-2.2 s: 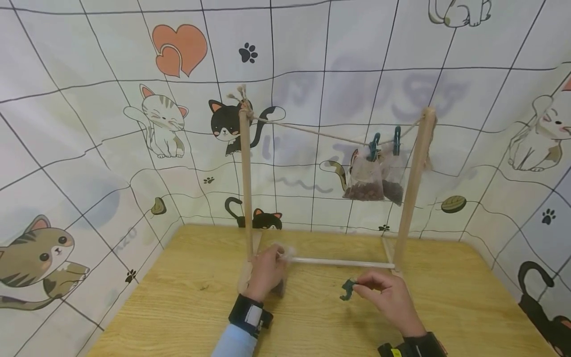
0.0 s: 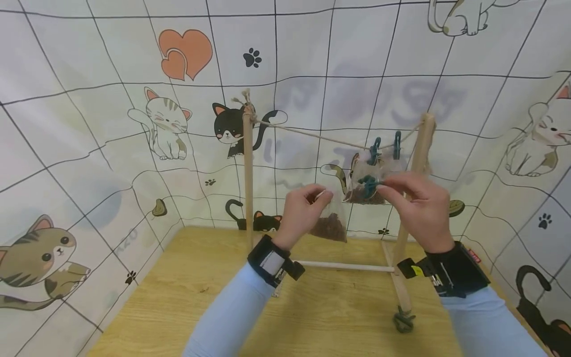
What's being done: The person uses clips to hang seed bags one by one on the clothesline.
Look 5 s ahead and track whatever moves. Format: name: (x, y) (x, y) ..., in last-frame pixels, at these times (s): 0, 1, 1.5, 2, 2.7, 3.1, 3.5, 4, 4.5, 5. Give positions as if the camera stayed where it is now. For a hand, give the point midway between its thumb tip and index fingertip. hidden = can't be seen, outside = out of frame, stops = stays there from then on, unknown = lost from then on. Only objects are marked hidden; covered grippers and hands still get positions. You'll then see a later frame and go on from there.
mesh bag of reddish-brown seeds: (328, 216) (334, 184) (337, 185) (338, 189) stops
green plastic clip: (368, 185) (355, 143) (350, 145) (347, 152) stops
left hand: (336, 195) (342, 157) (344, 152) (341, 160) (314, 194) (305, 222) (308, 245) (312, 261) (316, 267) (339, 283)
right hand: (386, 188) (366, 132) (356, 141) (356, 143) (409, 182) (396, 222) (387, 250) (379, 271) (380, 272) (395, 282)

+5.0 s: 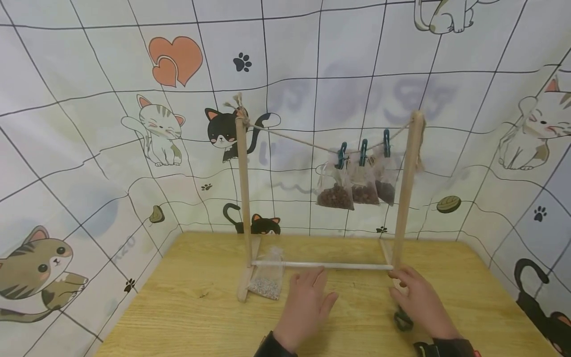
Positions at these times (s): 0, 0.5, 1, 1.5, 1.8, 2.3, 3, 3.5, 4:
green plastic clip: (403, 318) (403, 318) (402, 318) (394, 315) (391, 312) (366, 301) (355, 299) (338, 291) (336, 287)
left hand: (336, 283) (348, 294) (346, 293) (345, 293) (344, 292) (347, 295) (343, 292) (339, 290) (338, 288)
right hand: (392, 281) (404, 302) (406, 309) (402, 311) (400, 309) (380, 302) (364, 304) (349, 294) (349, 286)

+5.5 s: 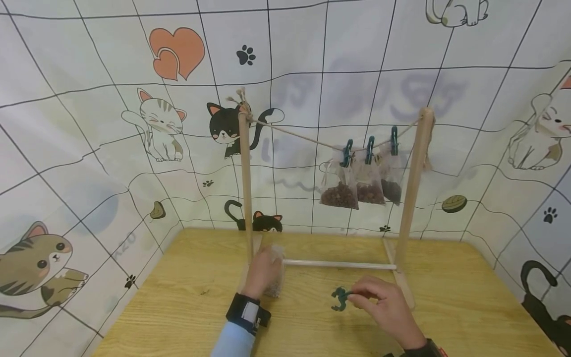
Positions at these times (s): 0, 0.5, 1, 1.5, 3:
green plastic clip: (341, 298) (343, 295) (345, 254) (343, 183) (318, 146)
mesh bag of pale seeds: (275, 276) (277, 279) (286, 268) (297, 226) (303, 185)
left hand: (279, 253) (283, 259) (292, 245) (303, 202) (312, 153)
right hand: (353, 298) (355, 294) (360, 253) (359, 181) (323, 143)

